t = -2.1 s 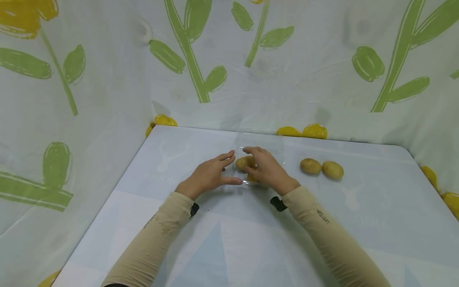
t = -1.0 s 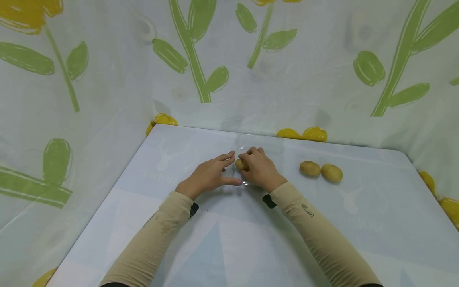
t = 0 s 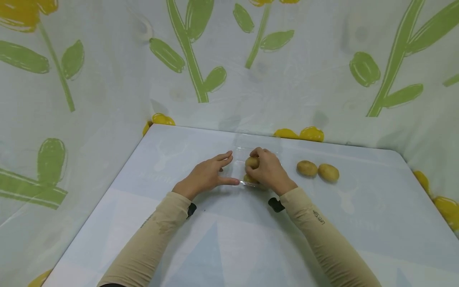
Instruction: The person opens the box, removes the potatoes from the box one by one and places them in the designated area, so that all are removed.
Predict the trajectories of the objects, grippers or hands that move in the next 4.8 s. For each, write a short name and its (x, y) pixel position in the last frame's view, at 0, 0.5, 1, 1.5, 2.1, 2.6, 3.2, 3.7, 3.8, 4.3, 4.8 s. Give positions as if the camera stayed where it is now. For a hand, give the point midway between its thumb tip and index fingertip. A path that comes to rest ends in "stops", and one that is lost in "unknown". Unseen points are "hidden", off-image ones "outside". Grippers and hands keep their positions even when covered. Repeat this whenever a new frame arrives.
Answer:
smooth yellow potato: (252, 164) (253, 164) (258, 159) (282, 164) (306, 180) stops
right hand: (248, 163) (248, 162) (253, 159) (281, 165) (303, 180) stops

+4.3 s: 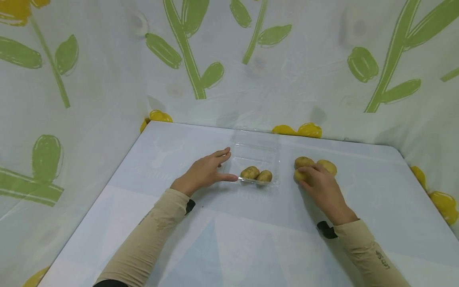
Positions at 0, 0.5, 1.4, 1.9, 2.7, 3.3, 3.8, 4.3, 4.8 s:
right hand: (300, 177) (299, 177) (295, 163) (280, 162) (254, 167) (244, 172) (240, 175) stops

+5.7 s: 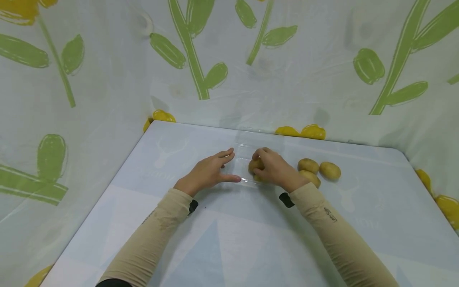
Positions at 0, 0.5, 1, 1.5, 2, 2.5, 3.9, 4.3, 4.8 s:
speckled brownish potato: (256, 167) (253, 167) (254, 160) (273, 151) (307, 157) (334, 172) (334, 187) stops
right hand: (252, 166) (246, 166) (247, 161) (267, 153) (302, 158) (330, 173) (331, 185) stops

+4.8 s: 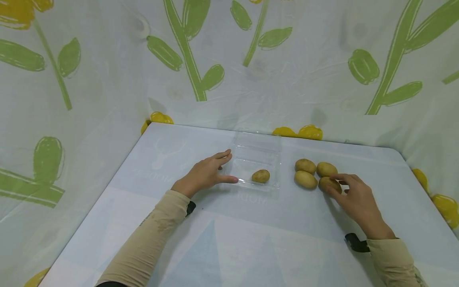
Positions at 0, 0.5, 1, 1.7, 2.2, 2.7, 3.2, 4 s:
right hand: (328, 183) (320, 177) (294, 174) (263, 174) (257, 175) (256, 177) (255, 176) (257, 172)

